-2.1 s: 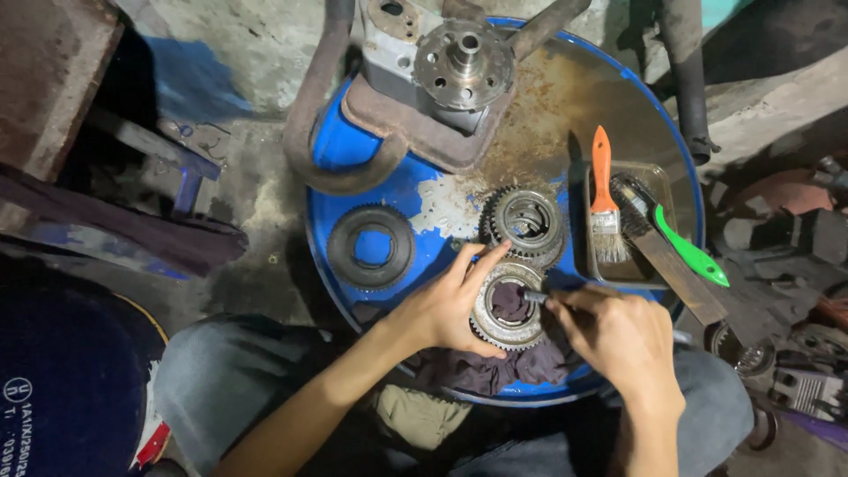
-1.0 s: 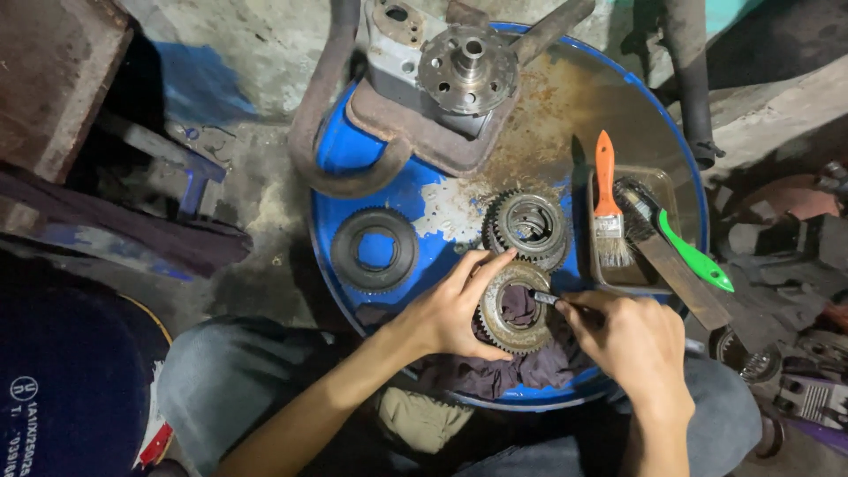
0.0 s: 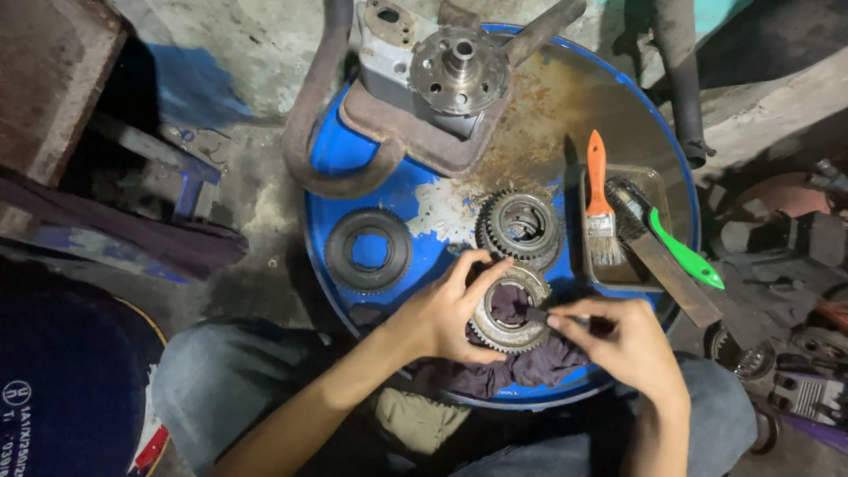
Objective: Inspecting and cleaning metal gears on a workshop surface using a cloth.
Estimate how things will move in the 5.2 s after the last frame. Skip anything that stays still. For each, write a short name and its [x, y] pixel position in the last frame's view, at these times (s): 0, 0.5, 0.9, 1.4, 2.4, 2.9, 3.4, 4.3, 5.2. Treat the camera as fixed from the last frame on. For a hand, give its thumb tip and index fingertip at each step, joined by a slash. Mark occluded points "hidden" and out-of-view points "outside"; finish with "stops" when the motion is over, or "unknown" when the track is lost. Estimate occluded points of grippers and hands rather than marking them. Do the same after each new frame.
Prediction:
brownish metal ring gear: [510, 306] [519, 305] [541, 307] [492, 286] [486, 296] [479, 293] [471, 298] [480, 294] [479, 288]
small black wire brush: [572, 321] [611, 284] [628, 288] [589, 305] [553, 303] [519, 346] [530, 285] [523, 304] [541, 334]
left hand: [500, 355]/[508, 260] [534, 348]/[524, 252] [559, 359]/[550, 247] [454, 225]/[528, 258] [460, 270]/[509, 263] [448, 259]/[493, 264] [447, 258]/[489, 266] [455, 260]/[479, 272] [455, 253]/[503, 237]
right hand: [558, 326]/[557, 315] [593, 280]/[599, 270] [612, 280]/[615, 271] [565, 300]/[563, 293] [539, 299]/[545, 291] [489, 347]/[490, 334] [506, 272]/[513, 279] [505, 288]/[511, 286] [523, 334]/[527, 326]

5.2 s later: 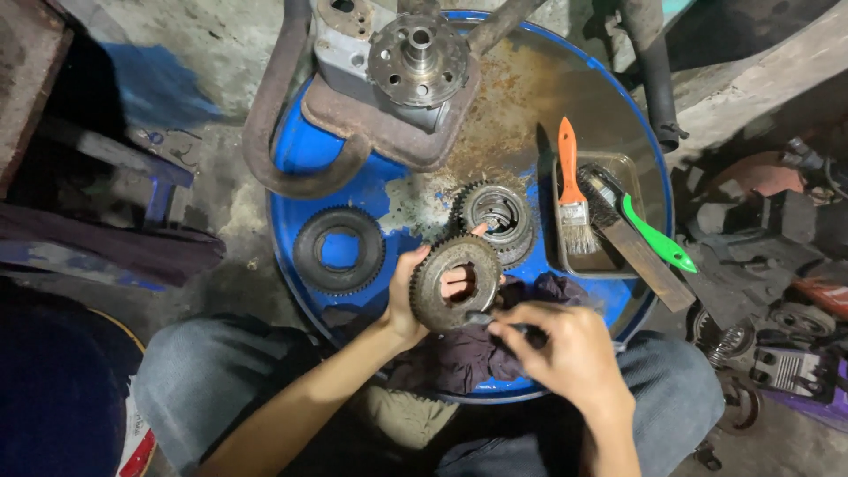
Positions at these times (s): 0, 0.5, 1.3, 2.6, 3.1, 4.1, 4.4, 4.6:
brownish metal ring gear: [454, 284] [456, 286] [458, 292] [462, 306] [467, 310] [490, 306] stops
small black wire brush: [517, 329] [523, 281] [509, 289] [511, 299] [516, 305] [543, 313] [561, 316] [537, 331]
left hand: [428, 249]/[479, 230] [434, 232]/[481, 254] [428, 279]/[459, 266] [460, 312]/[497, 242] [462, 313]/[499, 243] [491, 355]/[508, 260] stops
right hand: [499, 330]/[503, 321] [502, 270]/[508, 274] [499, 274]/[495, 277] [498, 283]/[500, 293] [497, 292]/[502, 294] [525, 306]/[525, 294] [541, 309]/[543, 298] [522, 323]/[519, 311]

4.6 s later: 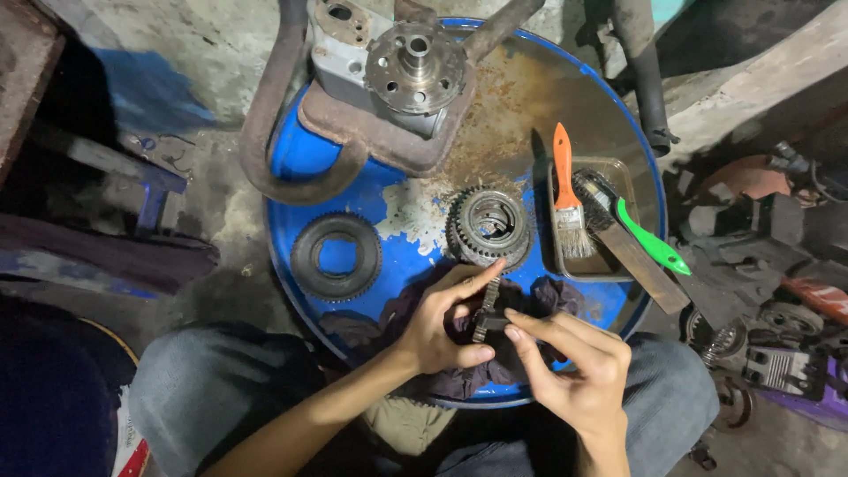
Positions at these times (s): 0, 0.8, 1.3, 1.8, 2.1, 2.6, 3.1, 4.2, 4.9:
brownish metal ring gear: [486, 310] [464, 307] [443, 284] [441, 281] [443, 283] [452, 293] [455, 296] [453, 291] [449, 291]
small black wire brush: [533, 337] [536, 310] [521, 310] [519, 324] [478, 346] [478, 331] [482, 339] [477, 329] [510, 330]
left hand: [490, 360]/[503, 265] [460, 312]/[481, 247] [410, 251]/[459, 221] [408, 243]/[458, 227] [413, 251]/[461, 230] [428, 267]/[478, 237] [422, 260]/[461, 268] [429, 262]/[481, 235] [424, 260]/[470, 232]
right hand: [518, 329]/[515, 317] [515, 309]/[515, 294] [500, 308]/[501, 294] [500, 324]/[501, 314] [452, 342]/[449, 327] [455, 315]/[456, 304] [455, 319]/[453, 314] [457, 323]/[460, 312] [486, 329]/[491, 322]

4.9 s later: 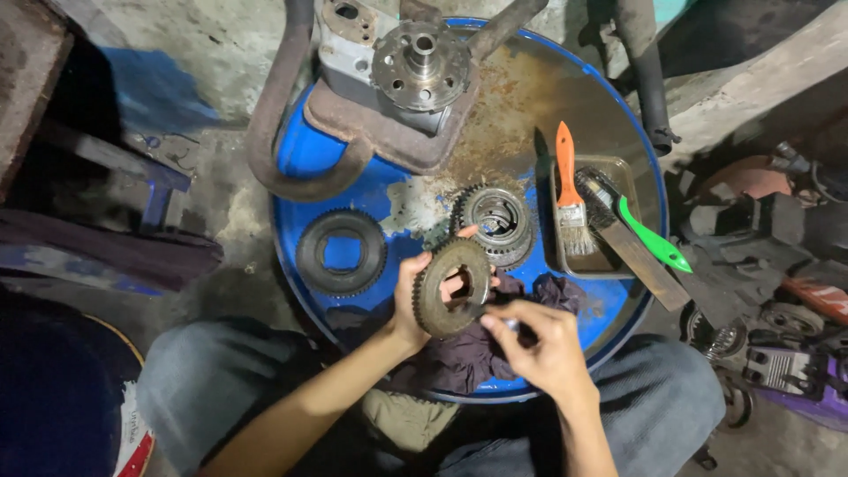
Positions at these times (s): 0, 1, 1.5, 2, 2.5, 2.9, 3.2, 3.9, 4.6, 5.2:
small black wire brush: [511, 325] [522, 308] [475, 317] [525, 305] [480, 332] [524, 301] [493, 290] [526, 288] [498, 335] [493, 292]
left hand: [427, 255]/[473, 228] [430, 253]/[480, 228] [427, 241]/[469, 244] [426, 233]/[477, 238] [430, 258]/[474, 232] [428, 236]/[476, 236] [426, 234]/[474, 242] [433, 246]/[478, 232] [429, 257]/[480, 237] [426, 257]/[456, 264]
right hand: [488, 323]/[493, 317] [503, 303]/[508, 297] [447, 301]/[452, 301] [504, 299]/[513, 303] [452, 329]/[461, 314] [503, 298]/[511, 301] [466, 277]/[477, 278] [502, 281]/[508, 283] [471, 343]/[479, 330] [469, 279]/[476, 278]

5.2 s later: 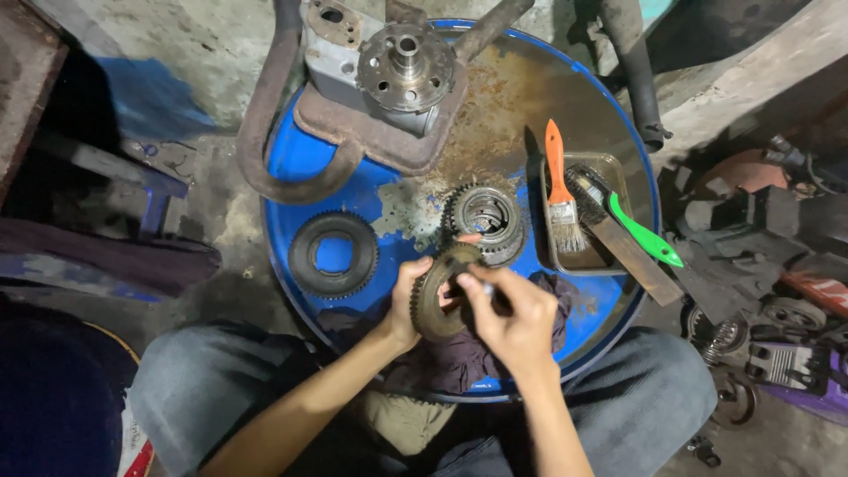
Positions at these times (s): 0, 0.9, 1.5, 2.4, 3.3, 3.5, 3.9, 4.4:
brownish metal ring gear: [448, 291] [446, 287] [447, 284] [447, 288] [454, 302] [464, 297] [467, 308] [481, 314]
small black wire brush: [486, 290] [510, 282] [512, 316] [497, 334] [503, 292] [512, 291] [585, 270] [598, 273]
left hand: [421, 257]/[452, 264] [421, 240]/[466, 233] [422, 244]/[469, 226] [424, 255]/[473, 232] [477, 302]/[485, 239] [468, 332]/[480, 247] [491, 346]/[482, 236] [505, 337]/[512, 249]
right hand: [462, 278]/[469, 277] [484, 273]/[492, 274] [490, 315]/[499, 317] [467, 335]/[476, 326] [489, 276]/[482, 278] [497, 276]/[491, 280] [575, 265]/[582, 248] [586, 265]/[598, 246]

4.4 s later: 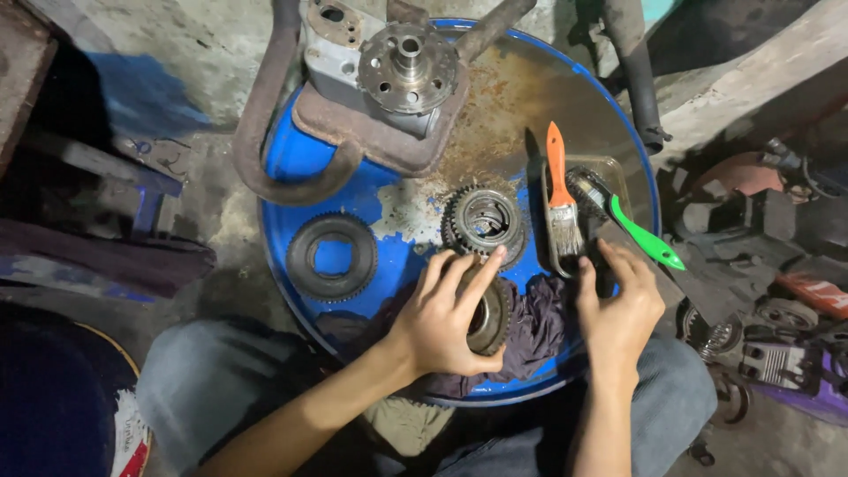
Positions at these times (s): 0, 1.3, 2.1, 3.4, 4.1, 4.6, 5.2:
brownish metal ring gear: [481, 314] [460, 309] [458, 312] [426, 280] [443, 307] [430, 298] [427, 292]
dark purple cloth: [522, 333] [502, 334] [500, 321] [484, 328] [500, 329] [490, 323] [487, 323]
left hand: [505, 336]/[513, 248] [487, 356]/[478, 255] [458, 364]/[466, 263] [433, 325]/[437, 239] [458, 368]/[455, 247] [445, 344]/[445, 240] [442, 342]/[447, 242]
right hand: [586, 263]/[598, 245] [524, 288]/[533, 286] [528, 275]/[599, 247] [538, 332]/[521, 312] [498, 314]/[523, 319] [484, 316]/[488, 303] [455, 326]/[458, 311]

